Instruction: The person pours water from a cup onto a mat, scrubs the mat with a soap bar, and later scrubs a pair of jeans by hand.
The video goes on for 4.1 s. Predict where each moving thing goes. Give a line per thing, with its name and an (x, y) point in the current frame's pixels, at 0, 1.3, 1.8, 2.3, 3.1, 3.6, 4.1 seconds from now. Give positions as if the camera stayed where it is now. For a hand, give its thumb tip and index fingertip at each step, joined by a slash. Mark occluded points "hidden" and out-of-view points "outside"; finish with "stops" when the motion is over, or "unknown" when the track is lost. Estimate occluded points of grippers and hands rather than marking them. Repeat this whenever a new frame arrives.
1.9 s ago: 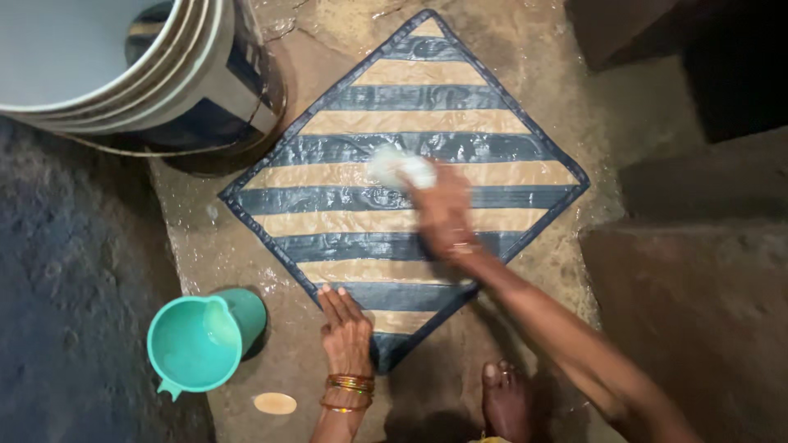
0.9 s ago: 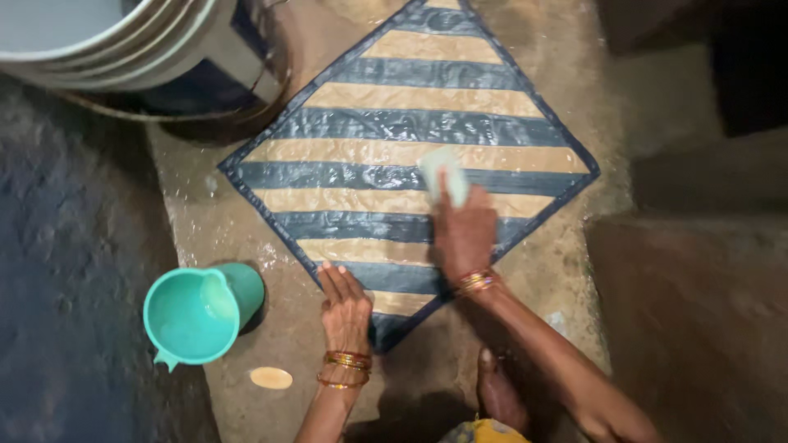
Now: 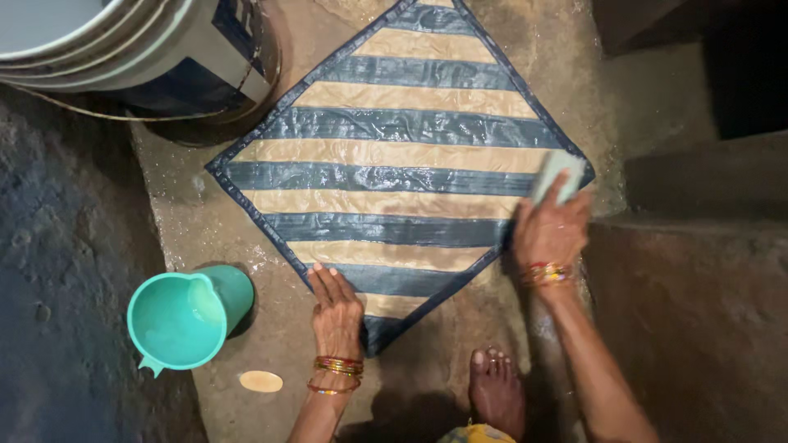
pale green scrub brush: (554, 191) (564, 149) (553, 113) (408, 65) (285, 187) (332, 187) (231, 182)
left hand: (334, 296)/(330, 268) (338, 296)/(333, 267) (339, 296)/(333, 269) (339, 298)/(332, 273) (342, 295)/(336, 273) (353, 289)/(342, 266) (367, 301)/(352, 280)
right hand: (516, 205)/(553, 174) (534, 161)/(572, 124) (536, 146)/(540, 86) (419, 95)/(389, 57) (306, 197)/(262, 184) (351, 210)/(299, 189) (263, 199)/(195, 192)

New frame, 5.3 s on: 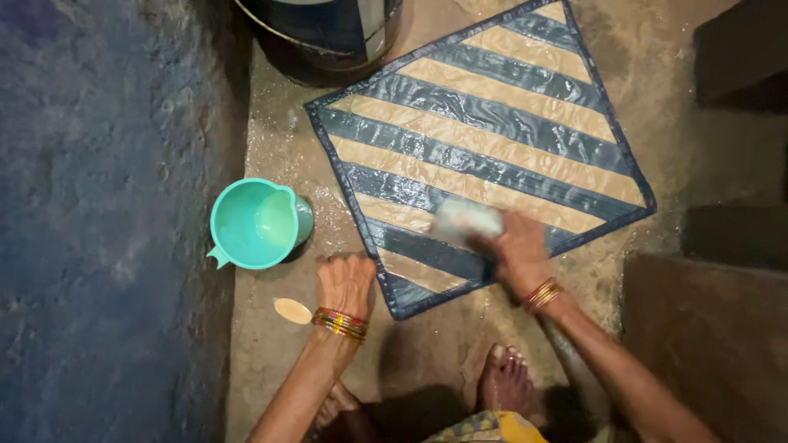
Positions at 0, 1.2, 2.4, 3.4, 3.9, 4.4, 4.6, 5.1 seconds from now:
pale green scrub brush: (483, 226) (439, 293) (433, 312) (496, 290) (540, 269) (534, 266) (510, 246) (464, 239)
turquoise plastic mug: (259, 223) (259, 223) (259, 223) (259, 223) (259, 223) (272, 216) (320, 244) (404, 276)
left hand: (364, 280)/(366, 276) (355, 252)/(363, 225) (352, 254)/(361, 223) (380, 278)/(382, 273) (293, 267)/(265, 250) (255, 269)/(270, 253) (312, 292)/(323, 278) (396, 331)/(392, 323)
right hand: (474, 248)/(467, 223) (456, 312)/(411, 289) (449, 334)/(407, 314) (490, 311)/(471, 291) (536, 289)/(524, 262) (526, 288)/(523, 256) (501, 267)/(495, 235) (477, 265)/(454, 228)

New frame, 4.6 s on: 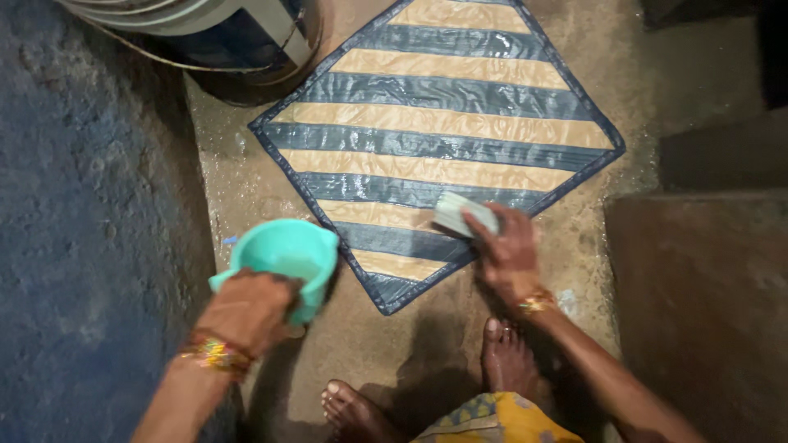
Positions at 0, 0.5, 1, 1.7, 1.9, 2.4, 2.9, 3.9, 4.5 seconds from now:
pale green scrub brush: (480, 220) (438, 220) (402, 261) (466, 215) (587, 138) (408, 264) (508, 161) (565, 129) (398, 240)
turquoise plastic mug: (283, 265) (376, 276) (227, 286) stops
left hand: (287, 313)/(296, 295) (379, 332)/(374, 325) (260, 321)/(235, 327) (389, 315)/(388, 286) (384, 303)/(387, 283) (387, 308)/(385, 287) (384, 316)/(386, 298) (382, 303)/(380, 274) (374, 309)/(376, 278)
right hand: (476, 243)/(461, 214) (453, 246)/(419, 215) (424, 268)/(387, 260) (480, 243)/(457, 219) (566, 165)/(577, 124) (423, 286)/(388, 264) (508, 187)/(494, 152) (553, 156)/(568, 109) (413, 249)/(382, 230)

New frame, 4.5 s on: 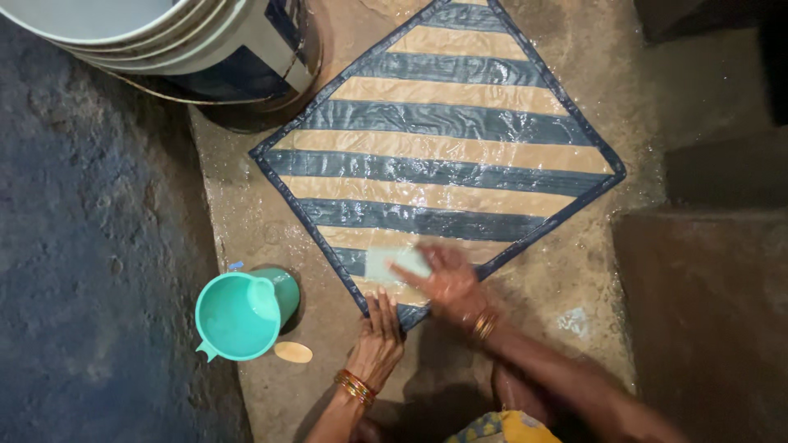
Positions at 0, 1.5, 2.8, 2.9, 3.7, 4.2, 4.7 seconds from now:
blue and beige striped mat: (438, 159) (438, 163) (533, 64) (537, 73) (464, 4) (471, 142) (471, 160)
pale green scrub brush: (414, 268) (583, 342) stops
left hand: (387, 329)/(388, 297) (376, 321)/(377, 309) (526, 274)/(454, 205) (487, 254)/(428, 194) (128, 131)/(150, 84) (387, 284)/(388, 257) (413, 317)/(413, 287)
right hand: (426, 271)/(395, 252) (510, 325)/(523, 282) (646, 37)/(575, 25) (696, 39)/(609, 33) outside (573, 185)/(577, 176) (597, 217)/(611, 208)

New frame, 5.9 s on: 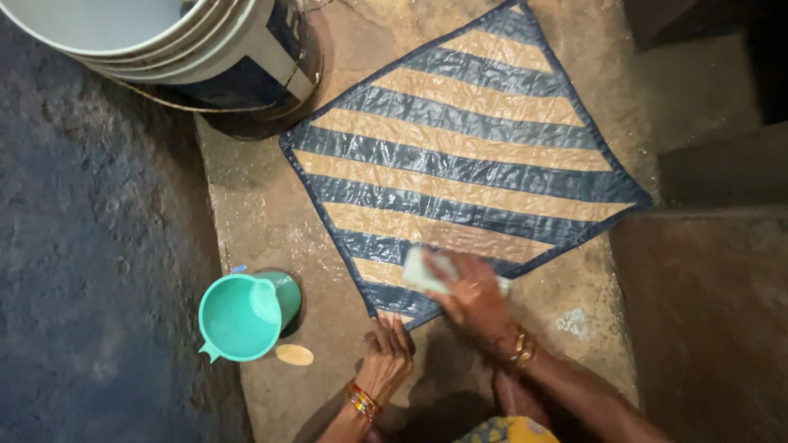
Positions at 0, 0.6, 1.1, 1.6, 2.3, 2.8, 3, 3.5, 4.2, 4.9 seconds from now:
pale green scrub brush: (454, 276) (433, 285) (458, 224) (495, 212) (450, 269) (433, 265) (461, 167) (474, 119) (364, 207) (405, 217)
right hand: (432, 293)/(426, 260) (440, 293)/(406, 280) (458, 247)/(430, 231) (486, 237)/(462, 214) (453, 272)/(432, 252) (435, 265)/(427, 241) (463, 202)/(444, 180) (468, 143)/(477, 117) (394, 236)/(347, 215) (422, 254)/(386, 223)

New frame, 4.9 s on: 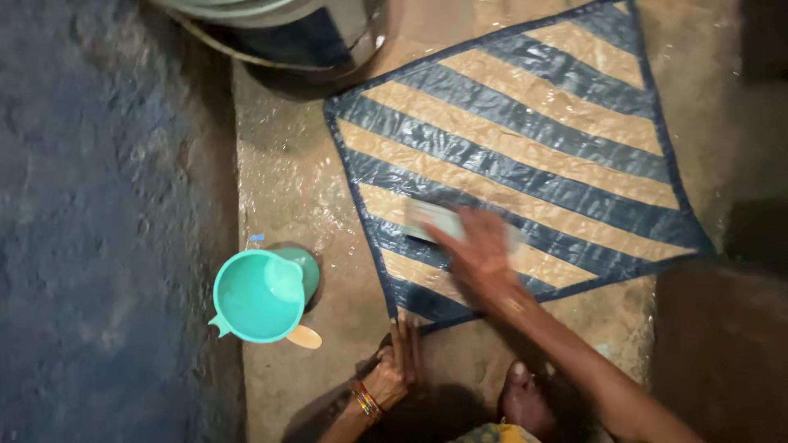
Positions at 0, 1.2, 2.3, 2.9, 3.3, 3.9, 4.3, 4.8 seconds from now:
blue and beige striped mat: (511, 167) (511, 167) (515, 193) stops
pale green scrub brush: (461, 229) (422, 280) (417, 252) (400, 198) (419, 127) (493, 99) (379, 217) (514, 164)
left hand: (398, 345)/(408, 318) (413, 338)/(410, 319) (442, 370)/(440, 361) (396, 286)/(393, 259) (395, 285)/(390, 262) stops
right hand: (451, 260)/(421, 221) (422, 281)/(379, 281) (419, 248)/(364, 257) (402, 221)/(350, 208) (402, 152)/(382, 121) (457, 113)/(465, 99) (376, 215)/(387, 181) (491, 178)/(496, 147)

